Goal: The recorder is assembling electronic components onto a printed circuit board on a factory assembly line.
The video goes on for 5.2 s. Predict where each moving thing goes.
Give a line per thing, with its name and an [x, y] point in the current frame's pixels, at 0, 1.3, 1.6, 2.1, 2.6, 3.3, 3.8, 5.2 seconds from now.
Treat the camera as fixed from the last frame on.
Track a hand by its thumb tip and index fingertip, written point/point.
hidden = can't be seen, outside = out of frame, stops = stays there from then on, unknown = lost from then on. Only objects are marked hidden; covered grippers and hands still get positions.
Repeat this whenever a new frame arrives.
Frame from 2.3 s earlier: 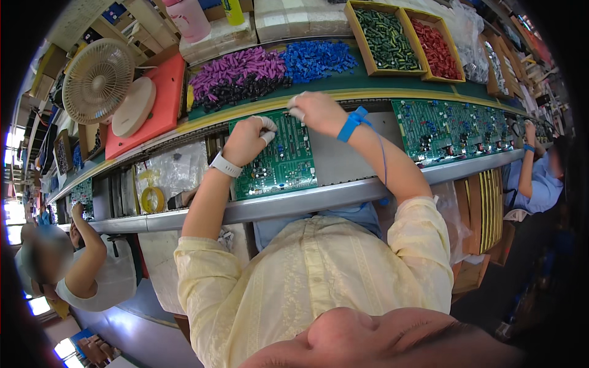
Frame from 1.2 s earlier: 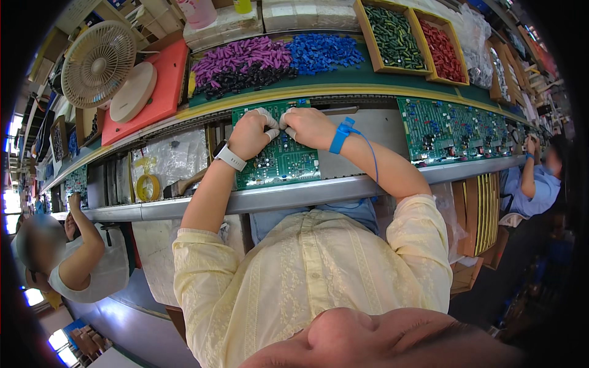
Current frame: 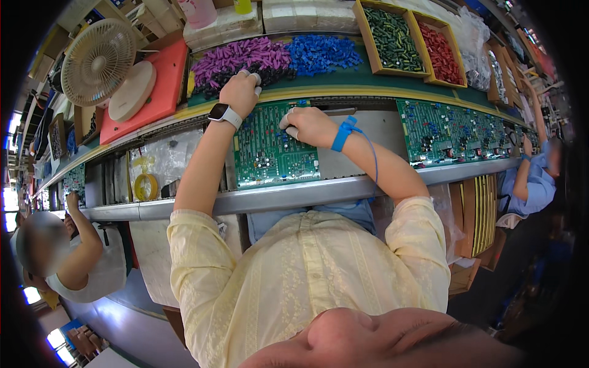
small black capacitor: [257, 85] [266, 142] [267, 142] [267, 145] [269, 146] [269, 146] hidden hidden
small blue capacitor: hidden [317, 76] [279, 106] [277, 120] [281, 124] [286, 132] stops
left hand: [258, 89]/[257, 82] [267, 145]/[267, 140] [268, 147]/[268, 142] [266, 150]/[269, 145] [268, 150]/[270, 145] [270, 149]/[272, 144] [247, 87]/[249, 81] [250, 175]/[253, 168]
right hand: [290, 131]/[284, 128] [317, 79]/[319, 74] [284, 109]/[282, 104] [282, 123]/[278, 119] [287, 125]/[282, 124] [429, 58]/[428, 55] [438, 72]/[438, 69] [349, 141]/[341, 133]

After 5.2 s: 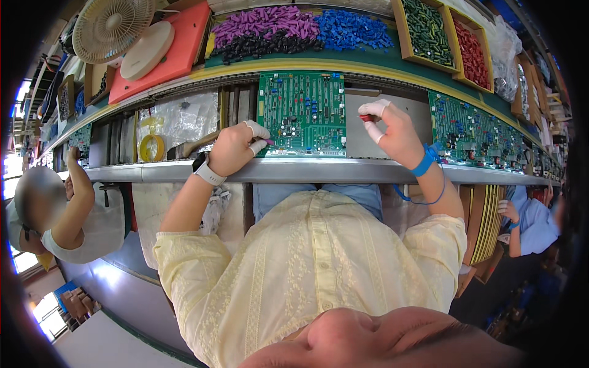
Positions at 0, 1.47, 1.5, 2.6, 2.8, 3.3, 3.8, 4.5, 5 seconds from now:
small red capacitor: [367, 118] [344, 143] [344, 143] [349, 142] stops
small purple capacitor: [269, 142] hidden hidden hidden [276, 148] [281, 151] stops
small dark green capacitor: hidden hidden hidden hidden hidden [416, 36] [396, 40] [314, 107] [310, 113]
left hand: [263, 143]/[266, 136] [271, 154]/[275, 149] [271, 154]/[276, 149] [267, 155]/[272, 149] [269, 153]/[274, 139] [295, 130]/[301, 114] [316, 107]/[323, 90] [288, 123]/[292, 116] [289, 127]/[296, 122]
right hand: [371, 121]/[364, 111] [349, 147]/[345, 139] [350, 146]/[345, 139] [400, 69]/[401, 60] [422, 52]/[423, 44] [418, 42]/[416, 36] [398, 46]/[398, 40] [317, 112]/[313, 108] [315, 117]/[309, 113]

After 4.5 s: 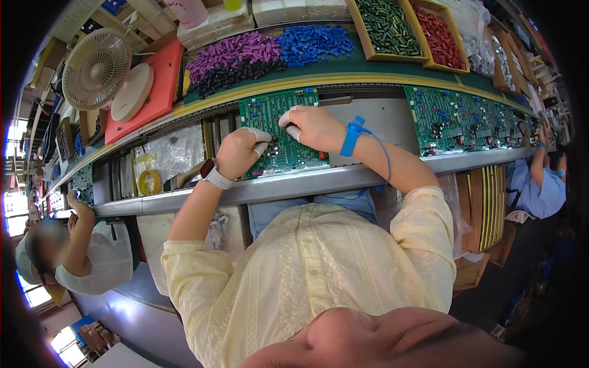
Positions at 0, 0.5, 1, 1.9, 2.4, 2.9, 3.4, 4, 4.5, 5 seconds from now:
left hand: [265, 145]/[267, 138] [268, 148]/[272, 143] [242, 150]/[245, 136] [174, 235]/[170, 229] [183, 242]/[181, 238] [203, 234]/[202, 233] [202, 240]/[201, 238] [296, 182]/[296, 179] [287, 174]/[287, 170] [270, 178]/[271, 173]
right hand: [290, 130]/[286, 127] [290, 135]/[283, 132] [294, 134]/[288, 133] [295, 132]/[293, 129] [294, 133]/[291, 130] [384, 184]/[378, 178] [429, 224]/[436, 224] [427, 211]/[435, 210] [428, 209]/[432, 202] [433, 217]/[434, 216]

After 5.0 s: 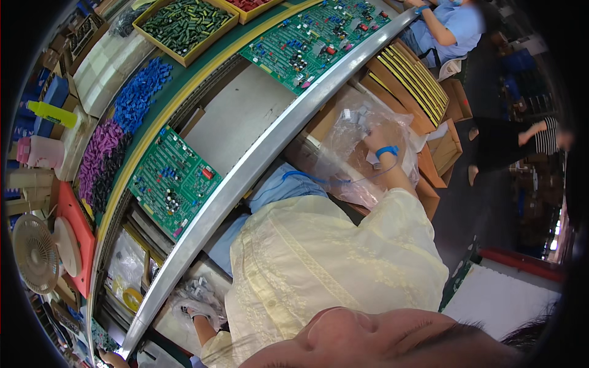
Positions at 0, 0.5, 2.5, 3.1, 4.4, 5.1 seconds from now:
left hand: [211, 217]/[209, 212] [200, 260]/[197, 256] [209, 326]/[203, 324] [193, 315]/[193, 312] [176, 225]/[175, 213] [177, 230]/[180, 223]
right hand: [366, 134]/[367, 132] [329, 135]/[321, 124] [225, 156]/[204, 143] [373, 168]/[379, 166] [234, 213]/[222, 206] [218, 241]/[212, 241]

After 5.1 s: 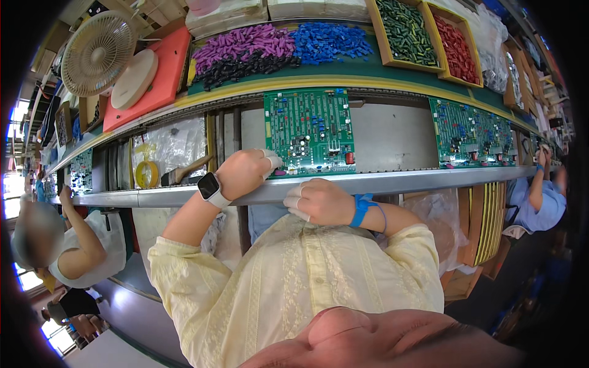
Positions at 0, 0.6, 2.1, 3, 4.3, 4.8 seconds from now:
green printed circuit board: [309, 132] [309, 132] [380, 133] [423, 132] stops
green printed circuit board: [81, 171] [81, 171] [98, 169] [139, 155] [292, 135] [292, 135]
left hand: [268, 170]/[276, 167] [265, 175]/[279, 165] [122, 178]/[102, 173] [157, 178]/[137, 162] [322, 66]/[322, 62] [300, 69]/[308, 65]
right hand: [295, 211]/[291, 205] [291, 211]/[285, 205] [346, 175]/[356, 157] [377, 158]/[380, 150] [352, 68]/[346, 61] [350, 71]/[346, 68]

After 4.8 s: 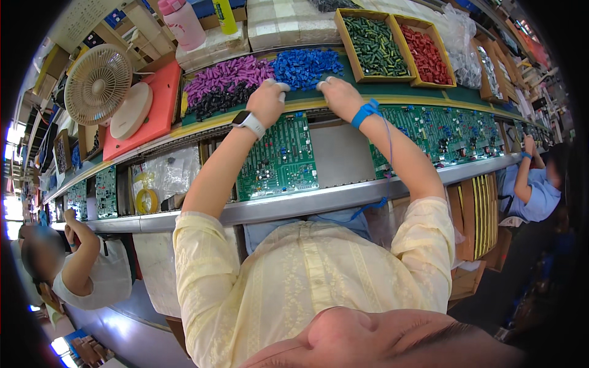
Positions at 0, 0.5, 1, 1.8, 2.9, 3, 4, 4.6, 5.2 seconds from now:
small purple capacitor: hidden hidden hidden hidden hidden hidden hidden [252, 152] [259, 191]
small blue capacitor: [318, 88] [282, 139] [284, 139] [287, 146] [287, 146] [287, 146] hidden hidden hidden
small blue capacitor: hidden hidden hidden [323, 82] [304, 100] [301, 105] [283, 137] [286, 139] hidden
left hand: [281, 95]/[288, 91] [268, 136]/[267, 126] [274, 143]/[275, 139] [279, 147]/[278, 144] [243, 76]/[239, 75] [245, 77]/[239, 75] [242, 71]/[236, 65] [252, 156]/[252, 148] [255, 194]/[257, 189]
right hand: [327, 92]/[323, 89] [288, 142]/[281, 141] [290, 142]/[285, 140] [325, 83]/[323, 78] [309, 101]/[307, 98] [305, 105]/[304, 102] [287, 139]/[283, 136] [289, 140]/[285, 138] [423, 71]/[427, 70]

